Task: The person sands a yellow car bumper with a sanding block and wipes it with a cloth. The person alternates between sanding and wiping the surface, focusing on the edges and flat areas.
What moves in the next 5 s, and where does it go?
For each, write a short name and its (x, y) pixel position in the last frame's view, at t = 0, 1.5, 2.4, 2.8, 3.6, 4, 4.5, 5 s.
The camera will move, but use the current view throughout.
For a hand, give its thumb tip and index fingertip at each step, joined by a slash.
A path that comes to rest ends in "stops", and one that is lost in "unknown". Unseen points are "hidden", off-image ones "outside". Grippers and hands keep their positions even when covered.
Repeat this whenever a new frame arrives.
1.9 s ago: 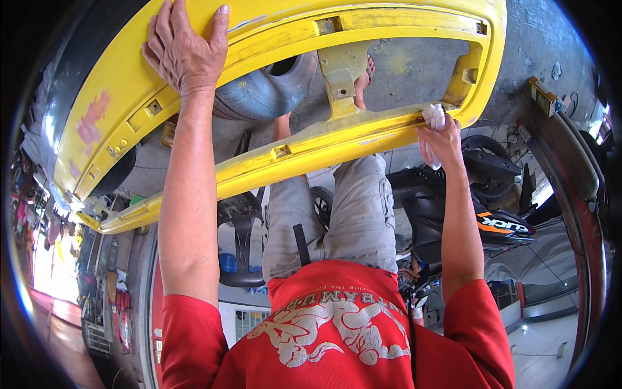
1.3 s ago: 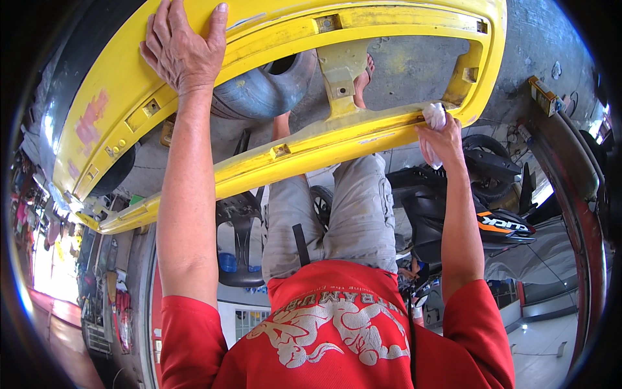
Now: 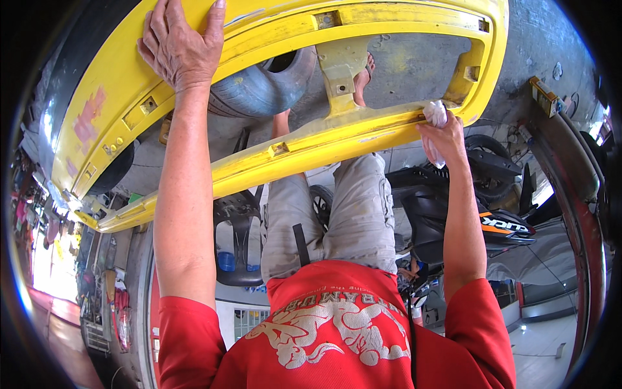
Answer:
white cloth: (435, 118) (433, 118) (478, 81) (464, 36) (473, 27) (284, 28) (98, 140) (241, 43)
left hand: (225, 7)/outside (220, 8)/outside (208, 18)/(168, 6) (195, 22)/(159, 10) (218, 12)/outside (178, 23)/(187, 1) (131, 206)/(127, 200) (142, 196)/(133, 191)
right hand: (419, 128)/(435, 113) (419, 127)/(436, 115) (465, 76)/(488, 76) (450, 45)/(464, 22) (469, 24)/(473, 15) (287, 43)/(258, 23) (105, 153)/(89, 149) (243, 52)/(225, 31)

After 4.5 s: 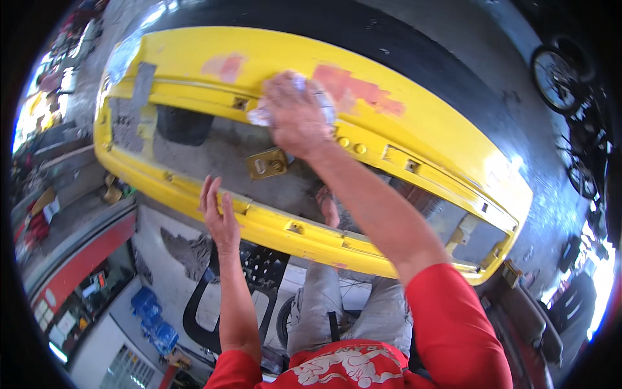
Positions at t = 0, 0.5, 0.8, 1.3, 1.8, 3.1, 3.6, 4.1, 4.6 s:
white cloth: (290, 100) (453, 186) (475, 205) (487, 201) (480, 193) stops
left hand: (225, 191)/(216, 177) (245, 195)/(230, 179) (240, 191)/(228, 178) (235, 191)/(228, 183) (236, 189)/(229, 186) (234, 189)/(228, 185) (233, 189)/(226, 186) (248, 194)/(240, 192) (248, 194)/(241, 191)
right hand: (277, 118)/(265, 89) (448, 191)/(450, 172) (470, 207)/(476, 194) (479, 188)/(489, 195) (469, 185)/(482, 183) (468, 182)/(479, 179) (469, 182)/(480, 180) (463, 184)/(478, 175) (467, 186)/(481, 181)

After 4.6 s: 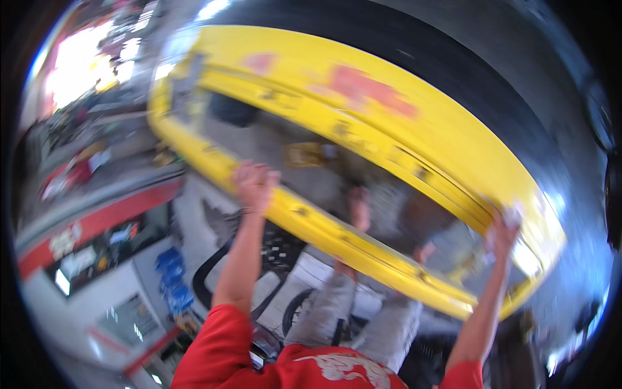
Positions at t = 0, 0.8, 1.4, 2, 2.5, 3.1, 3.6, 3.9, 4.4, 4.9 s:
left hand: (274, 175)/(268, 171) (263, 170)/(258, 167) stops

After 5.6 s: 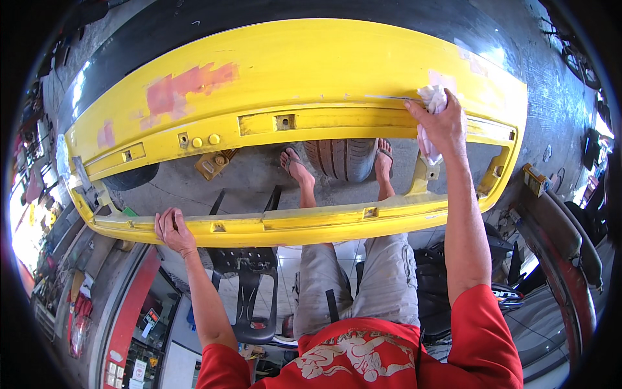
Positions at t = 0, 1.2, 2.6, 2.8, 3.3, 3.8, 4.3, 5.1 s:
white cloth: (431, 104) (330, 114) (279, 119) (354, 117) (492, 123) stops
flat gray sanding plate: (81, 171) (81, 171) (89, 169) (85, 177) (338, 81) (420, 86) (410, 86) (454, 96)
left hand: (177, 211)/(175, 210) (174, 212)/(172, 210) (92, 168)/(84, 178) (86, 176)/(81, 175) (321, 96)/(315, 71) (401, 94)/(404, 71) (392, 91)/(399, 72) (431, 97)/(438, 81)
right hand: (409, 105)/(429, 93) (329, 124)/(317, 100) (269, 132)/(267, 96) (347, 127)/(340, 98) (481, 118)/(496, 111) (478, 115)/(494, 106) stops

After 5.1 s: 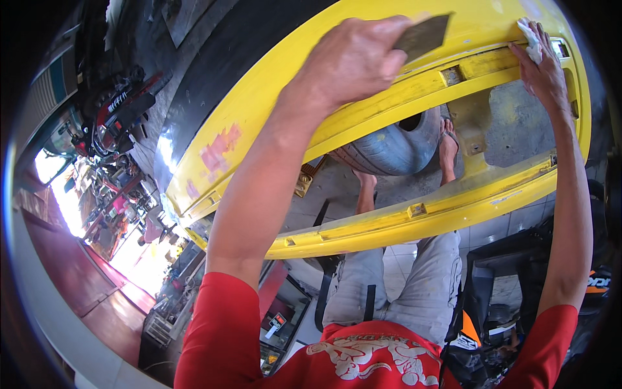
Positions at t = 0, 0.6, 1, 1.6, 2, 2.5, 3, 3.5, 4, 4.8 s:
white cloth: (532, 42) (528, 41) (527, 41) (536, 43) (535, 43) (537, 43) (532, 41) (532, 40) (531, 40) (334, 125)
flat gray sanding plate: (420, 38) (402, 52) (421, 71) (300, 84) (291, 80) (316, 75) (331, 66) (340, 59) (377, 34) (214, 129)
left hand: (401, 57)/(402, 31) (376, 67)/(383, 45) (390, 86)/(399, 66) (313, 93)/(307, 82) (308, 90)/(298, 81) (339, 88)/(329, 84) (350, 76)/(336, 73) (354, 73)/(340, 66) (383, 53)/(371, 48) (223, 131)/(214, 120)
right hand: (517, 42)/(525, 20) (515, 44)/(525, 22) (514, 42)/(523, 20) (521, 44)/(528, 23) (522, 45)/(529, 23) (524, 44)/(529, 22) (519, 44)/(526, 21) (517, 42)/(527, 20) (519, 48)/(518, 25) (326, 138)/(306, 113)

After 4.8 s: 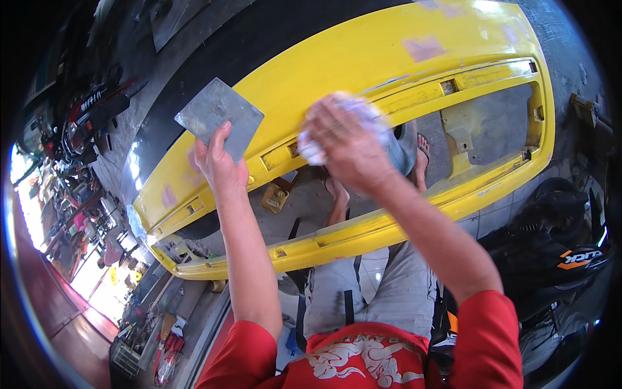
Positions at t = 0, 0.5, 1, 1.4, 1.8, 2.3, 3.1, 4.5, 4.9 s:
white cloth: (340, 126) (477, 72) (284, 156) (424, 89) (297, 141) (315, 130) (476, 77) (538, 140) (501, 181)
flat gray sanding plate: (220, 119) (235, 148) (194, 172) (221, 163) (222, 164) (221, 166) (203, 175) (197, 170) (211, 174)
left hand: (227, 123)/(215, 112) (238, 154)/(229, 142) (199, 181)/(187, 168) (225, 168)/(217, 158) (224, 171)/(216, 162) (223, 174)/(218, 164) (202, 176)/(200, 174) (196, 171)/(196, 164) (222, 188)/(216, 175)
right hand: (331, 138)/(315, 113) (469, 70)/(469, 58) (275, 170)/(262, 153) (420, 93)/(422, 78) (295, 149)/(287, 137) (306, 157)/(285, 130) (466, 93)/(461, 66) (532, 145)/(533, 127) (502, 190)/(505, 170)

